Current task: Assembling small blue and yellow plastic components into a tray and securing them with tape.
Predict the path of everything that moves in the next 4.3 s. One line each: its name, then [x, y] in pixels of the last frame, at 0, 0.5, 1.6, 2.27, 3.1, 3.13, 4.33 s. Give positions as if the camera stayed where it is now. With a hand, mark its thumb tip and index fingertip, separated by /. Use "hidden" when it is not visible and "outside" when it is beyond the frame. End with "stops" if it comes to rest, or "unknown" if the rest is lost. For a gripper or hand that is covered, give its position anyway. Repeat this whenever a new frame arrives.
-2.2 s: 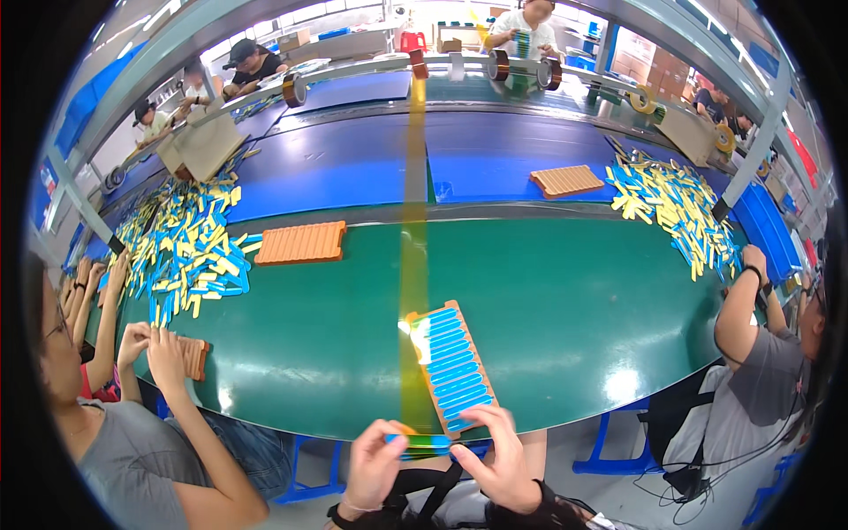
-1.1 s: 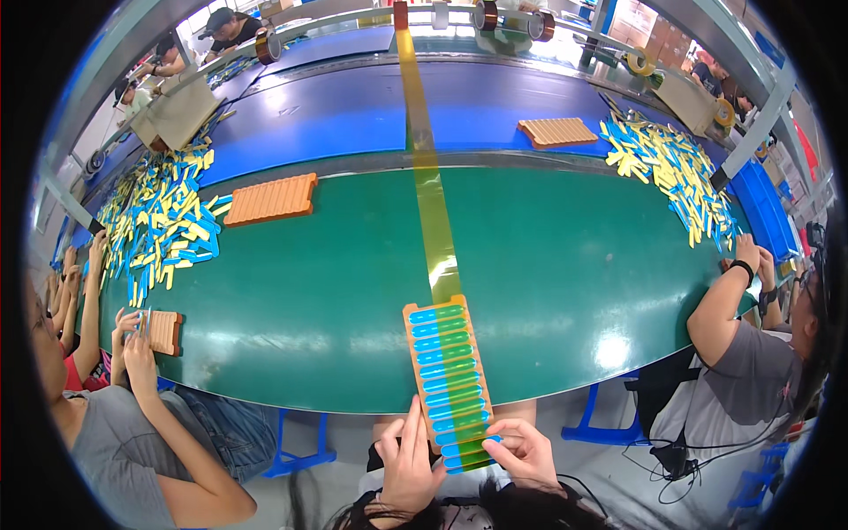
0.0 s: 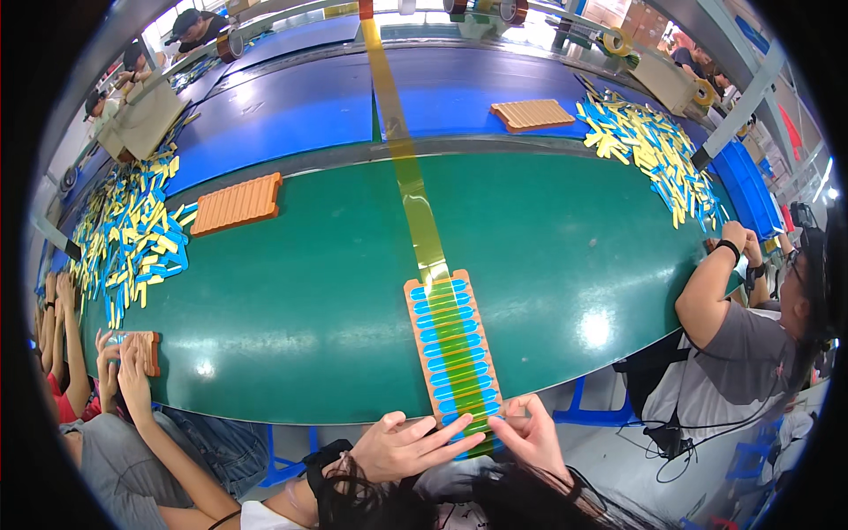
orange ridged plastic tray: [452, 355] [452, 355] [452, 355] [452, 355] [587, 230] [604, 218] [619, 168]
yellow tape strip with blue pieces: [458, 368] [458, 361] [445, 336] [449, 336] [384, 348] [391, 349] [449, 402]
left hand: [444, 443]/[478, 434] [454, 451]/[485, 433] [409, 169]/[407, 180] [405, 205]/[409, 188] [344, 249]/[387, 260] [350, 252]/[389, 261] [449, 425]/[449, 418]
right hand: [500, 421]/[516, 410] [494, 388]/[511, 365] [459, 409]/[476, 389] [469, 245]/[477, 220] [552, 261]/[524, 219] [565, 247]/[538, 208] [469, 425]/[473, 422]

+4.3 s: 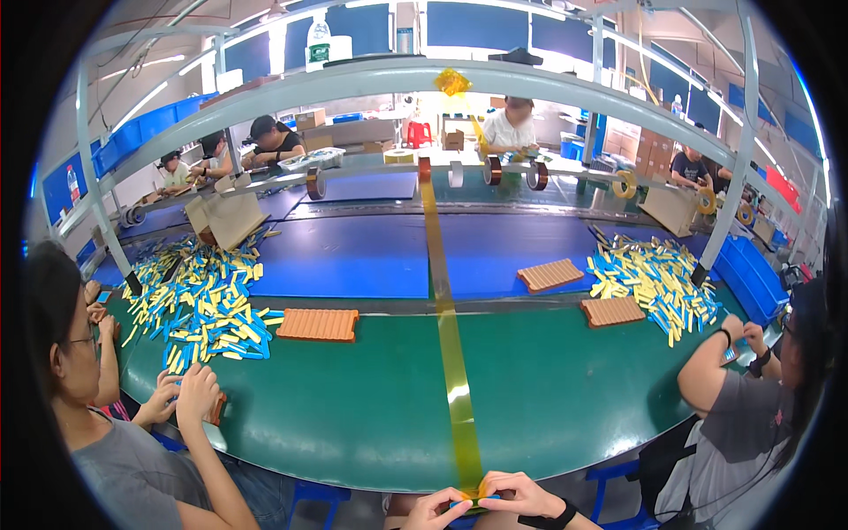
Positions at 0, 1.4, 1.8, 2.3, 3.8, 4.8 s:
yellow tape strip with blue pieces: [470, 488] [488, 487] [489, 490] [490, 491] [487, 492] [479, 494]

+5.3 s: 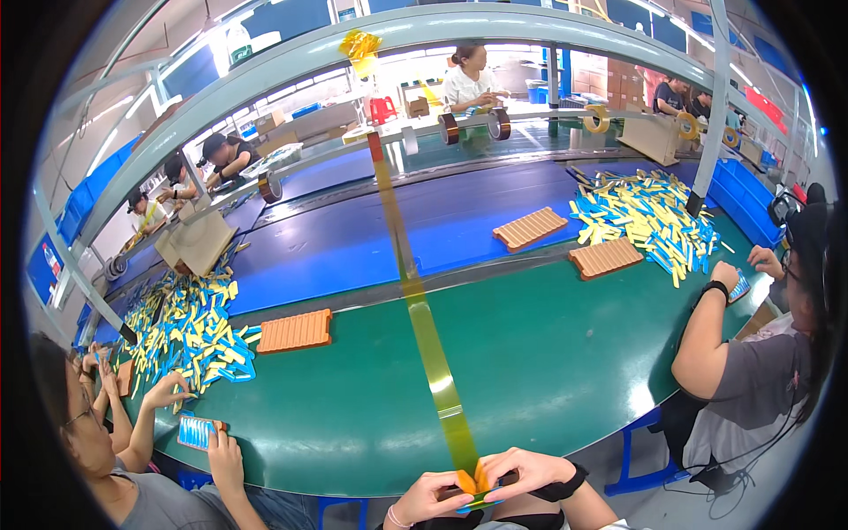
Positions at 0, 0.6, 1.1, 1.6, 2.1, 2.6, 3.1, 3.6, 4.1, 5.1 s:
orange ridged plastic tray: [737, 289] [737, 289] [737, 289] [737, 289] [737, 289] [737, 289] [737, 289] [631, 329] [511, 436] [421, 441]
yellow tape strip with blue pieces: [472, 488] [473, 488] [474, 483] [474, 493] [473, 488] [476, 490] [449, 489] [435, 491] [424, 498] [499, 487]
left hand: [469, 498]/[475, 488] [468, 496]/[473, 487] [473, 517]/[473, 504] outside unknown
right hand: [490, 499]/[492, 497] [491, 499]/[492, 497] [490, 499]/[493, 494] [490, 500]/[494, 496] [489, 498]/[493, 493] [492, 498]/[496, 494] [500, 488]/[496, 479] [624, 375]/[669, 337] [520, 488]/[574, 435] [511, 484]/[514, 481]

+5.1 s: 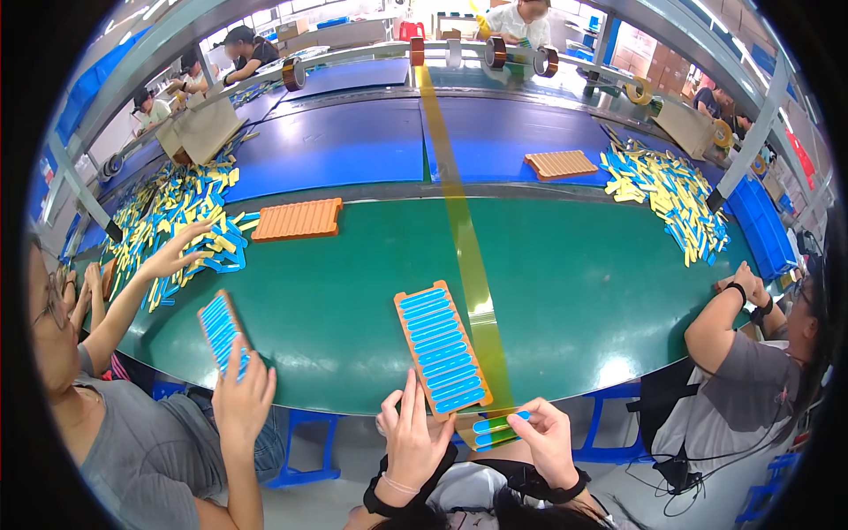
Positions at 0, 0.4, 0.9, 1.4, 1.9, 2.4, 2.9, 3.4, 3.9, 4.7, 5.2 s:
orange ridged plastic tray: [441, 350] [467, 356] [475, 336] [475, 343] [475, 343] [475, 343] [475, 343] [475, 343] [475, 343] [475, 343] [471, 350]
yellow tape strip with blue pieces: [498, 421] [484, 395] [474, 365] [475, 361] [475, 355] [481, 348] [473, 335] [472, 346] [443, 343] [451, 345] [417, 342]
left hand: [460, 425]/[424, 383] [466, 439]/[437, 397] [462, 430]/[443, 380] [454, 433]/[485, 423] [447, 431]/[475, 410] [456, 294]/[440, 268] [448, 206]/[449, 209] [436, 234]/[429, 214] [410, 213]/[444, 237] [449, 285]/[456, 288] [410, 334]/[408, 300]
right hand: [511, 419]/[514, 416] [508, 421]/[516, 411] [502, 411]/[519, 405] [502, 410]/[521, 405] [533, 391]/[543, 382] [498, 384]/[504, 362] [475, 351]/[483, 326] [501, 267]/[504, 246] [477, 274]/[463, 285] [484, 297]/[479, 296] [449, 345]/[465, 287]

